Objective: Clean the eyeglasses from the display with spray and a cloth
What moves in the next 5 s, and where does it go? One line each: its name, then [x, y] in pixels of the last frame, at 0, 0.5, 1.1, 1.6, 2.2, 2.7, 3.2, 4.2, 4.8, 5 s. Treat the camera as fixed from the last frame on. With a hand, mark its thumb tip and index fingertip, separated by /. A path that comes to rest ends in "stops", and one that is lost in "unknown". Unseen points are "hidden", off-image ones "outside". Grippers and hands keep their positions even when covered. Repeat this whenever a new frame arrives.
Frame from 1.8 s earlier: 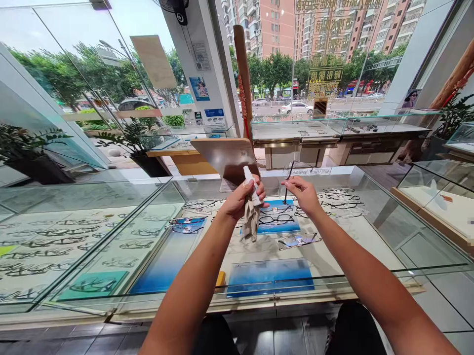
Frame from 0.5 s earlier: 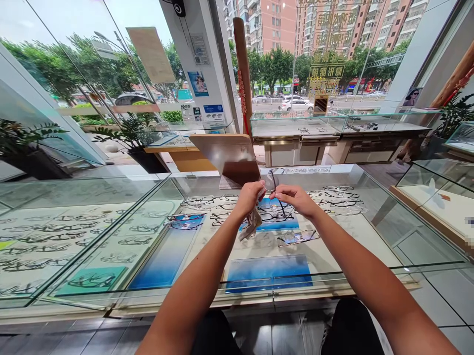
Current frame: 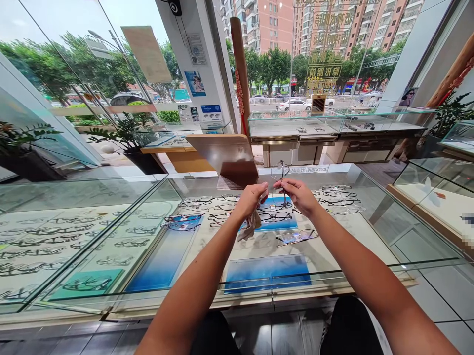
beige cleaning cloth: [250, 223] [250, 226] [246, 221] [246, 224] [252, 207] [260, 210] [261, 213] [279, 211] [273, 210] [274, 210]
black half-rim eyeglasses: [281, 181] [283, 178] [287, 175] [287, 175] [291, 171] [287, 174] [282, 178] [282, 174] [281, 177] [281, 178]
left hand: [269, 182]/[265, 200] [271, 186]/[265, 200] [259, 186]/[257, 186] [259, 191]/[254, 188] [253, 183]/[246, 175] [268, 178]/[259, 185] [271, 179]/[262, 187] [286, 199]/[284, 193] [287, 195]/[284, 190] [283, 189]/[283, 186]
right hand: [280, 183]/[276, 187] [282, 181]/[279, 185] [287, 177]/[283, 179] [286, 176]/[282, 179] [291, 172]/[287, 174] [288, 177]/[283, 179] [281, 184]/[274, 184] [284, 179]/[278, 181] [281, 181]/[276, 185] [279, 184]/[276, 190]

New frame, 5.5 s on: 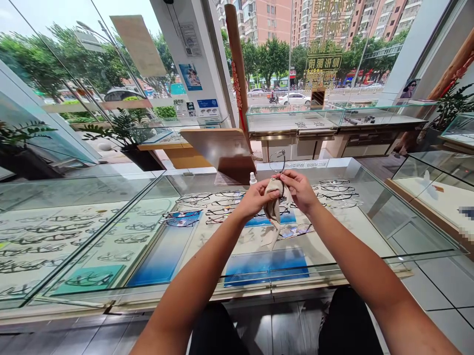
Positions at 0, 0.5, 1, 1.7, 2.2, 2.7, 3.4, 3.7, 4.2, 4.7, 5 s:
beige cleaning cloth: [273, 204] [275, 205] [271, 203] [274, 205] [275, 206] [267, 196] [268, 193] [267, 195] [265, 196] [261, 202] [262, 207]
black half-rim eyeglasses: [279, 173] [280, 174] [280, 173] [281, 172] [279, 174] [275, 178] [270, 183] [271, 183] [270, 186] stops
left hand: [283, 194]/[283, 188] [278, 187]/[277, 194] [281, 187]/[279, 181] [276, 185]/[281, 178] [276, 181]/[278, 189] [262, 171]/[265, 179] [268, 178]/[268, 174] [270, 180]/[271, 175] [272, 179]/[267, 182] [273, 186]/[269, 178] [262, 172]/[263, 184]
right hand: [280, 176]/[279, 179] [279, 179]/[280, 180] [279, 180]/[279, 180] [281, 177]/[280, 177] [279, 179]/[278, 179] [277, 183]/[280, 186] [274, 188]/[277, 192] [276, 185]/[278, 188] [271, 192]/[276, 196] [275, 188]/[277, 192] [270, 192]/[274, 197]

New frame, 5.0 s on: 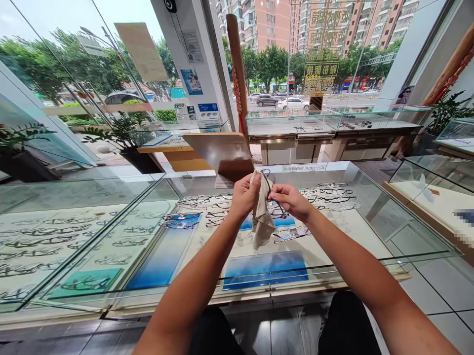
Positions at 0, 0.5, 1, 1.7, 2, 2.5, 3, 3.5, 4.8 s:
beige cleaning cloth: [261, 209] [250, 209] [244, 169] [229, 149] [217, 146] [218, 147] [220, 150] [219, 150] [222, 147]
black half-rim eyeglasses: [271, 189] [277, 177] [276, 164] [274, 132] [259, 122] [261, 123] [261, 123] [266, 122] [268, 123]
left hand: [262, 175]/[263, 187] [253, 169]/[246, 186] [269, 170]/[257, 140] [265, 149]/[239, 116] [254, 137]/[224, 115] [255, 139]/[226, 118] [255, 138]/[224, 119] [252, 136]/[231, 116] [254, 136]/[235, 121]
right hand: [270, 194]/[273, 199] [283, 181]/[282, 184] [284, 163]/[286, 171] [313, 124]/[320, 134] [297, 133]/[302, 117] [288, 138]/[300, 113] [288, 138]/[300, 118] [292, 135]/[305, 116] [294, 135]/[303, 114]

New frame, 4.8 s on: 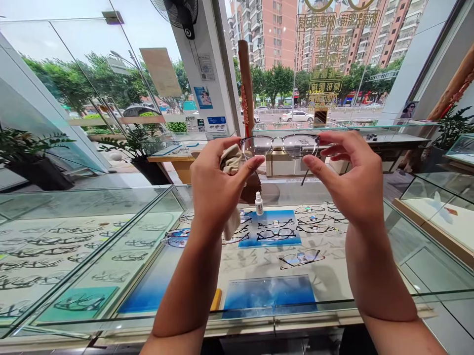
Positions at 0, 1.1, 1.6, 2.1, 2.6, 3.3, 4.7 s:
right hand: [306, 158]/[315, 137] [301, 161]/[309, 143] [300, 163]/[306, 146] [301, 163]/[308, 145] [304, 160]/[313, 141] [302, 160]/[317, 137] [319, 146]/[314, 130]

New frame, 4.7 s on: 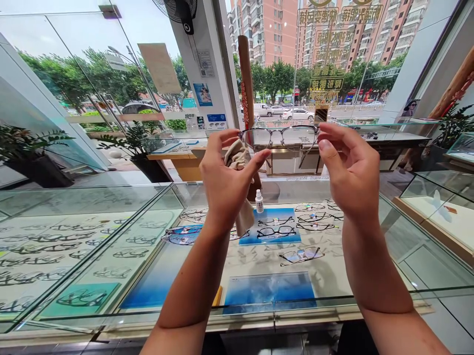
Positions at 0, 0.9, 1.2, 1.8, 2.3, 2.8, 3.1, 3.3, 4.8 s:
beige cleaning cloth: [239, 170] [244, 169] [243, 171] [244, 171] [256, 202] [253, 227] [242, 234] [239, 226] [228, 234]
black half-rim eyeglasses: [281, 137] [287, 141] [284, 141] [286, 143] [287, 138] [295, 141] hidden [278, 191] [270, 218]
left hand: [268, 155]/[242, 136] [280, 158]/[241, 132] [279, 158]/[239, 130] [278, 157]/[247, 140] [263, 140]/[256, 144] [277, 145]/[289, 169] [270, 161]/[268, 182] [252, 181]/[240, 195] [235, 238]/[232, 229]
right hand: [320, 143]/[316, 127] [331, 135]/[320, 131] [329, 134]/[320, 137] [330, 133]/[313, 137] [315, 143]/[306, 138] [297, 162]/[296, 156] [295, 170]/[295, 169] [284, 193]/[284, 192] [280, 211]/[282, 213]

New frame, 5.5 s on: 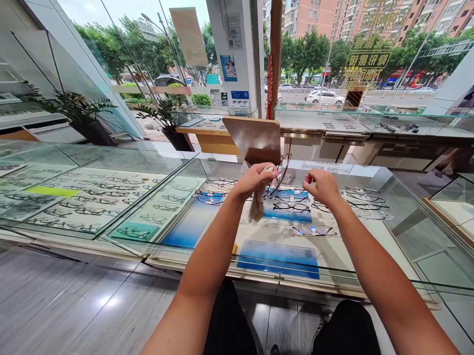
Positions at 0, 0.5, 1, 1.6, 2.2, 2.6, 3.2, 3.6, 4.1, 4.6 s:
beige cleaning cloth: [257, 201] [274, 198] [276, 198] [276, 199] [276, 200] [276, 201] [275, 199] [274, 199] [276, 197] [271, 195]
dark red thin-framed eyeglasses: [278, 175] [290, 173] [294, 177] [298, 179] [297, 180] [297, 179] [298, 177] [294, 175] [295, 175] [282, 170]
left hand: [279, 174]/[274, 178] [291, 173]/[287, 177] [293, 177]/[290, 180] [297, 181]/[292, 183] [297, 182]/[293, 185] [297, 184]/[293, 183] [291, 177]/[288, 179] [293, 179]/[289, 181] [295, 179]/[290, 183] [281, 166]/[276, 171]
right hand: [306, 182]/[308, 185] [296, 179]/[302, 181] [302, 173]/[306, 179] [307, 175]/[309, 175] [303, 173]/[304, 174] [302, 172]/[305, 176] [304, 171]/[307, 175] [312, 166]/[311, 168] [303, 177]/[307, 166] [304, 187]/[298, 178]

